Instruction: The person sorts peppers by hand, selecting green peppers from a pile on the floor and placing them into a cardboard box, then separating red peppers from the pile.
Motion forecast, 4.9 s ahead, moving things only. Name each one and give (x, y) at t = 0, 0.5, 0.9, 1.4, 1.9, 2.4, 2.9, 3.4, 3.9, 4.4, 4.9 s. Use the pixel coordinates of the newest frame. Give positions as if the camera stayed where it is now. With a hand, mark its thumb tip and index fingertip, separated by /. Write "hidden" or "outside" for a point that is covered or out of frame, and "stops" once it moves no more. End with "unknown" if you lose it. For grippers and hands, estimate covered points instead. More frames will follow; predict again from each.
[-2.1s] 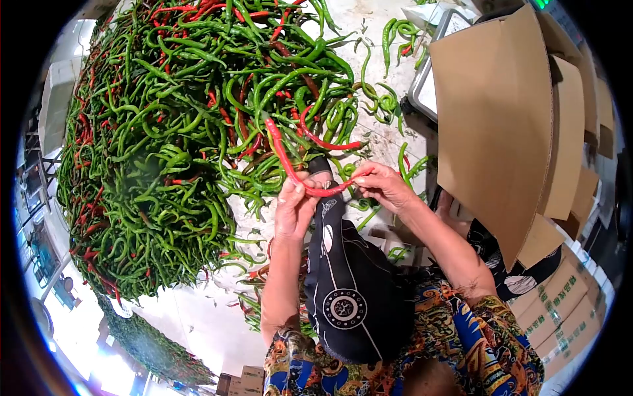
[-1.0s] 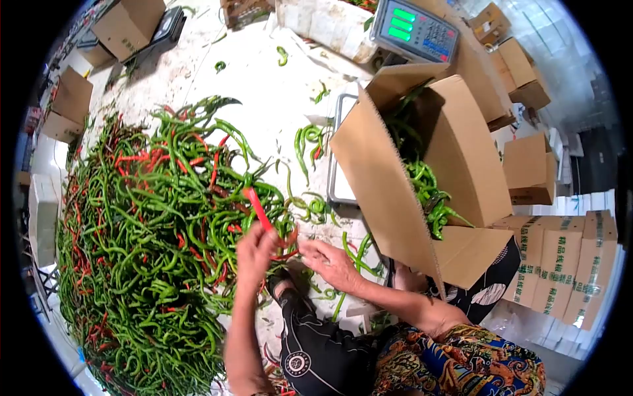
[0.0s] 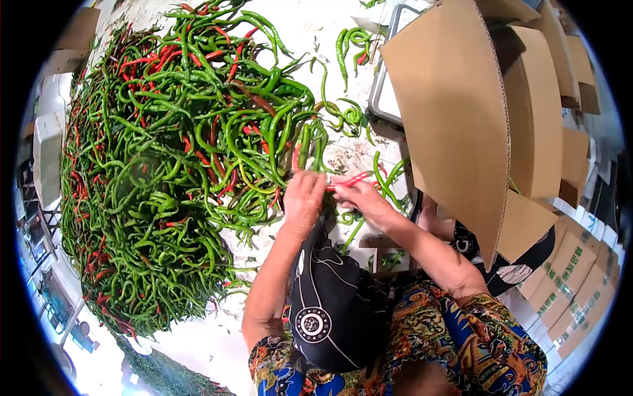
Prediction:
bunch of red peppers: (348, 181) (370, 180) (374, 189) (380, 190) (377, 193) (368, 199) (384, 190) (383, 170) (381, 176) (385, 186) (364, 186)
reddish-brown pepper: (255, 98) (255, 98) (255, 98) (255, 98) (255, 98) (253, 93) (272, 127) (360, 155) (355, 170) (378, 185) (361, 196)
long orange-red pepper: hidden hidden hidden hidden hidden hidden hidden (272, 172) (272, 172) (281, 150) (332, 168)
left hand: (319, 190)/(322, 174) (293, 190)/(291, 177) (312, 158)/(306, 156) (315, 165)/(313, 155) (324, 174)/(318, 169) (276, 102)/(265, 105) (289, 141)/(288, 128) (353, 174)/(357, 157) (332, 201)/(337, 180) (290, 166)/(287, 164) (342, 212)/(342, 202)
right hand: (340, 188)/(332, 182) (371, 153)/(360, 168) (366, 166)/(361, 171) (370, 172)/(367, 174) (365, 177)/(363, 179) (355, 184)/(351, 187) (374, 169)/(371, 172) (362, 166)/(361, 160) (373, 151)/(365, 152) (372, 163)/(371, 164) (345, 179)/(340, 175)

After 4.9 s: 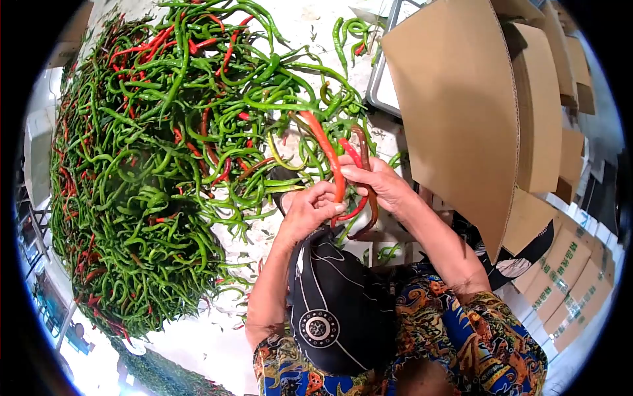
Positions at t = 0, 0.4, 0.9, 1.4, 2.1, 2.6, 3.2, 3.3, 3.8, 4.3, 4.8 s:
bunch of red peppers: (362, 178) (374, 159) (393, 169) (403, 173) (377, 183) (375, 185) (356, 173) (360, 173) (357, 175) (349, 163) (363, 150)
reddish-brown pepper: (369, 186) (386, 164) (404, 164) (413, 173) hidden hidden hidden hidden hidden hidden hidden
long orange-red pepper: (331, 158) (366, 155) (386, 165) (398, 168) (369, 177) (368, 174) hidden hidden hidden hidden hidden
olive-green pepper: hidden (313, 137) (313, 138) (296, 133) hidden hidden hidden hidden hidden hidden hidden
green-brown pepper with red tip: (257, 165) (257, 165) (257, 165) (257, 165) (256, 171) (265, 174) (336, 191) (339, 177) hidden hidden hidden
curved crimson pepper: (225, 171) (225, 171) (225, 171) (225, 171) (225, 171) (225, 171) (225, 171) (235, 172) (309, 178) (339, 175) (353, 152)
left hand: (341, 205)/(341, 194) (348, 219)/(343, 221) (306, 130)/(308, 124) (305, 158)/(306, 148) (245, 181)/(244, 173) (259, 172)/(270, 162) (279, 170)/(274, 163) (231, 162)/(214, 155) (306, 205)/(298, 200) (323, 185)/(319, 168) (291, 152)/(305, 144)
right hand: (346, 170)/(339, 166) (367, 146)/(363, 149) (384, 156)/(380, 166) (399, 154)/(389, 159) (370, 186)/(370, 183) (362, 178)/(363, 180) (342, 170)/(343, 169) (349, 173)/(350, 169) (345, 178)/(340, 170) (339, 179)/(334, 167) (352, 150)/(348, 142)

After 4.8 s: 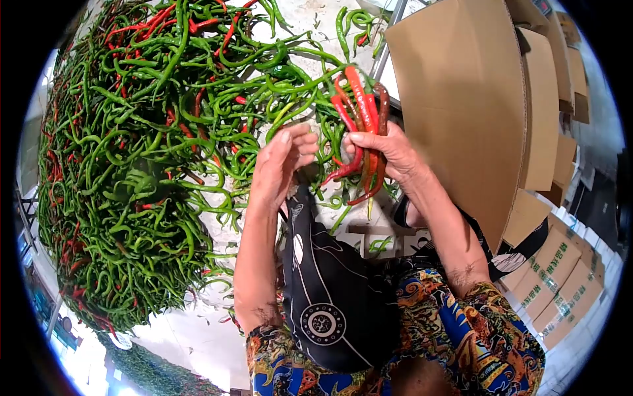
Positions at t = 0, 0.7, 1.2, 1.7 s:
bunch of red peppers: (366, 137) (363, 157) stops
dark red-brown pepper: (198, 109) (200, 113) (335, 142) (354, 168)
left hand: (292, 135)/(305, 128) (211, 135)/(203, 133) (327, 170)/(323, 156) (237, 106)/(240, 100)
right hand: (356, 136)/(350, 128) (360, 165)/(351, 153) (349, 163)/(346, 146) (352, 159)/(347, 148)

